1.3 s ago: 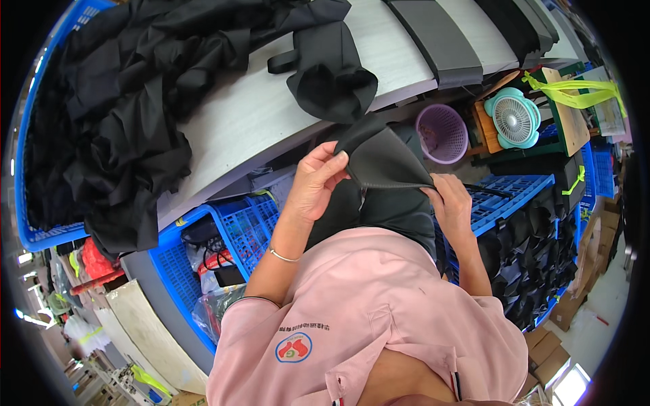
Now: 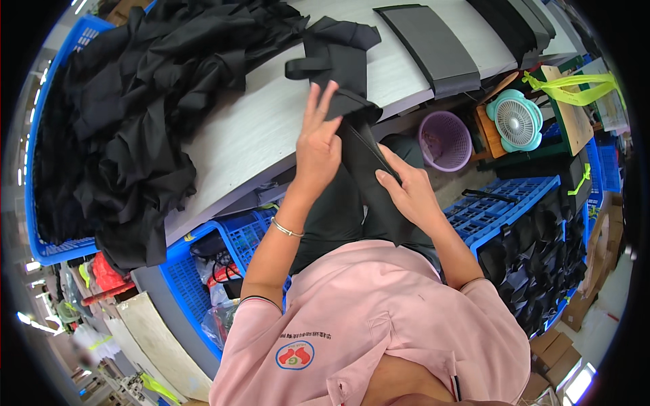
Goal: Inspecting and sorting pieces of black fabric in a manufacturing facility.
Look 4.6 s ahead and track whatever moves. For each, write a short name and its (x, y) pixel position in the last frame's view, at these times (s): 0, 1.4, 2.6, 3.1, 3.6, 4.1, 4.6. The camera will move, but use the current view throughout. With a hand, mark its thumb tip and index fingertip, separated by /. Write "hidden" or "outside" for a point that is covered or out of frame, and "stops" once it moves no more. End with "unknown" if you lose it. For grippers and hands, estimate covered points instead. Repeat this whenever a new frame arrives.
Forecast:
black fabric sleeve with loop: (337, 67) (377, 109) (348, 97) (343, 85) (349, 97) (353, 109) (339, 166)
dark gray insert sheet: (370, 171) (376, 181) (339, 164) hidden hidden hidden hidden
left hand: (327, 133)/(342, 116) (365, 168)/(365, 138) (311, 167)/(308, 144) (338, 164)/(339, 153) (356, 173)/(355, 155) (332, 204)/(335, 202) (320, 175)/(321, 164)
right hand: (382, 176)/(379, 151) (394, 119)/(378, 113) (352, 141)/(347, 125) (336, 152)/(333, 134) (329, 156)/(329, 139) (337, 175)/(346, 168) (386, 159)/(386, 158)

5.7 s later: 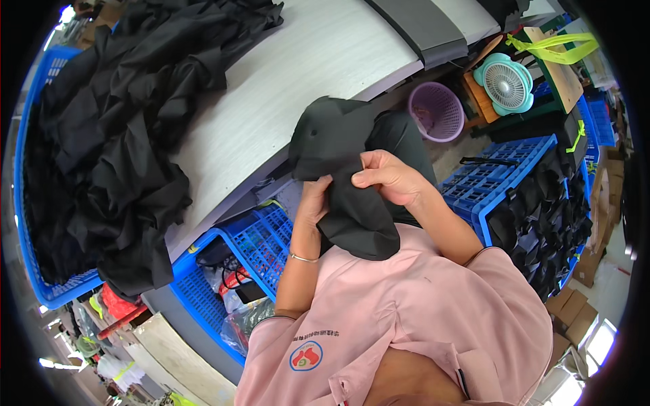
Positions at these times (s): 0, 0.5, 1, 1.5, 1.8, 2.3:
black fabric sleeve with loop: (341, 173) (351, 164) (355, 160) (356, 184) (332, 150) (547, 192)
left hand: (328, 170)/(330, 156) (333, 170)/(327, 169) (335, 168)/(330, 161) (344, 178)/(335, 168) (301, 156)/(309, 155) (367, 177)/(362, 157)
right hand: (354, 166)/(371, 168) (393, 127)/(398, 121) (415, 86)/(413, 71) (367, 149)/(378, 140) (389, 206)/(370, 186) (530, 217)/(530, 217)

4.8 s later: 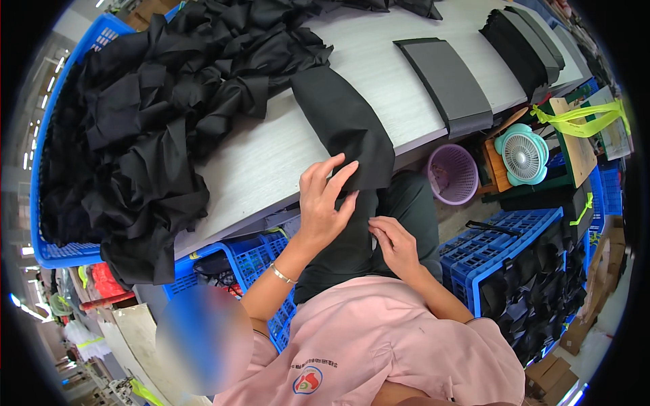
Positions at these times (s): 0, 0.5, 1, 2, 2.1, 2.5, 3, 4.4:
black fabric sleeve with loop: (345, 128) (410, 179) (387, 178) (387, 217) (367, 229) (376, 228) (378, 246) (312, 254)
left hand: (345, 194)/(353, 167) (413, 264)/(426, 254) (366, 168)/(370, 165) (382, 206)/(379, 205) (363, 198)/(361, 196) (343, 196)/(359, 192) (367, 264)/(374, 236) (321, 197)/(318, 167)
right hand: (378, 231)/(372, 223) (380, 150)/(381, 148) (362, 148)/(360, 150) (392, 208)/(389, 188) (386, 216)/(377, 202) (385, 181)/(380, 193) (350, 228)/(338, 226) (362, 229)/(366, 233)

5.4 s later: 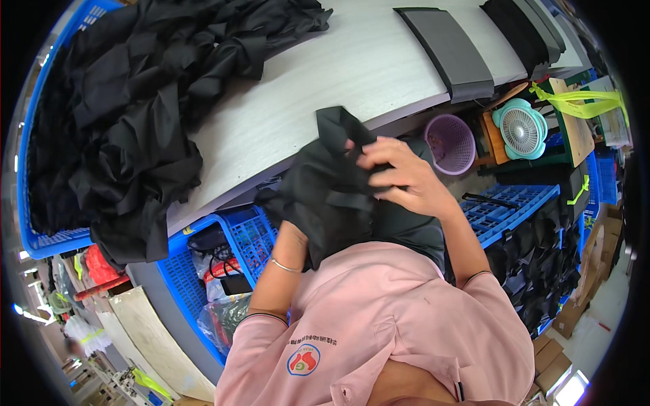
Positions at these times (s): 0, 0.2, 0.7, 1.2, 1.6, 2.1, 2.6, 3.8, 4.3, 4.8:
black fabric sleeve with loop: (325, 188) (326, 156) (349, 58) (355, 81) (352, 83) (341, 68) (337, 61) (342, 68) (342, 68) (345, 62)
dark gray insert sheet: hidden hidden (445, 45) (445, 45) (445, 45) (445, 45) (445, 45) (409, 129) (377, 172) (386, 161)
left hand: (328, 164)/(332, 144) (292, 155)/(303, 139) (292, 112)/(286, 97) (355, 104)/(355, 93) (343, 114)/(340, 101) (315, 88)/(313, 89) (307, 101)/(294, 88) (398, 150)/(413, 135) (393, 169)/(393, 154) (328, 114)/(331, 93)
right hand: (382, 189)/(380, 182) (402, 156)/(419, 153) (402, 93)/(399, 87) (380, 94)/(377, 85) (390, 100)/(380, 94) (399, 94)/(408, 99) (393, 99)/(395, 91) (423, 191)/(423, 186) (418, 197)/(426, 181) (405, 190)/(408, 165)

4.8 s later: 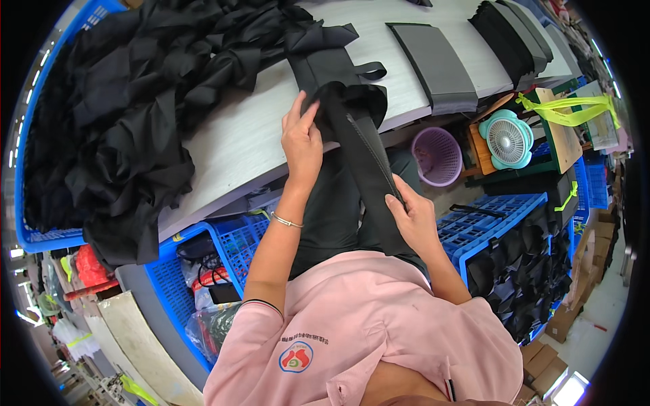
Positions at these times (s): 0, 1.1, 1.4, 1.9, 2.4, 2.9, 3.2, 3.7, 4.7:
black fabric sleeve with loop: (333, 76) (371, 114) (377, 114) (370, 114) (376, 101) (361, 100) (351, 101) (356, 109) (369, 200)
dark gray insert sheet: (371, 171) (382, 189) (391, 185) (383, 187) hidden hidden hidden hidden (369, 158)
left hand: (316, 125)/(320, 106) (356, 199)/(343, 148) (368, 182)/(360, 140) (365, 185)/(368, 145) (343, 177)/(332, 144) (340, 170)/(347, 167) (354, 171)/(359, 170) (328, 165)/(320, 155) (340, 183)/(341, 168)
right hand: (389, 198)/(392, 174) (385, 136)/(379, 125) (400, 135)/(384, 127) (396, 143)/(376, 135) (377, 139)/(375, 129) (349, 159)/(346, 139) (342, 167)/(340, 149) (336, 160)/(344, 150) (388, 195)/(379, 188)

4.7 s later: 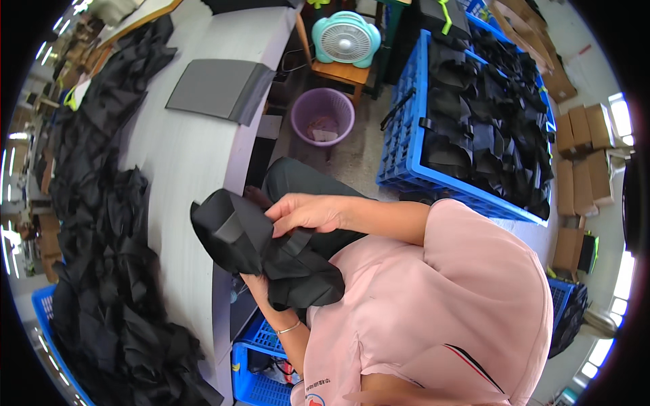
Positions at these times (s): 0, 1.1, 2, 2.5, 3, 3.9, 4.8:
black fabric sleeve with loop: hidden hidden (176, 240) (247, 202) (249, 243) (273, 297) (347, 147)
left hand: (252, 251)/(246, 237) (228, 241)/(216, 234) (221, 252)/(204, 237) (302, 237)/(291, 220) (213, 255)/(214, 247) (212, 288)/(214, 286) (314, 165)/(324, 154)
right hand: (270, 233)/(260, 236) (468, 43)/(467, 37) (233, 253)/(225, 251) (212, 188)/(215, 187) (272, 263)/(264, 263) (271, 266)/(272, 275) (305, 157)/(287, 169)

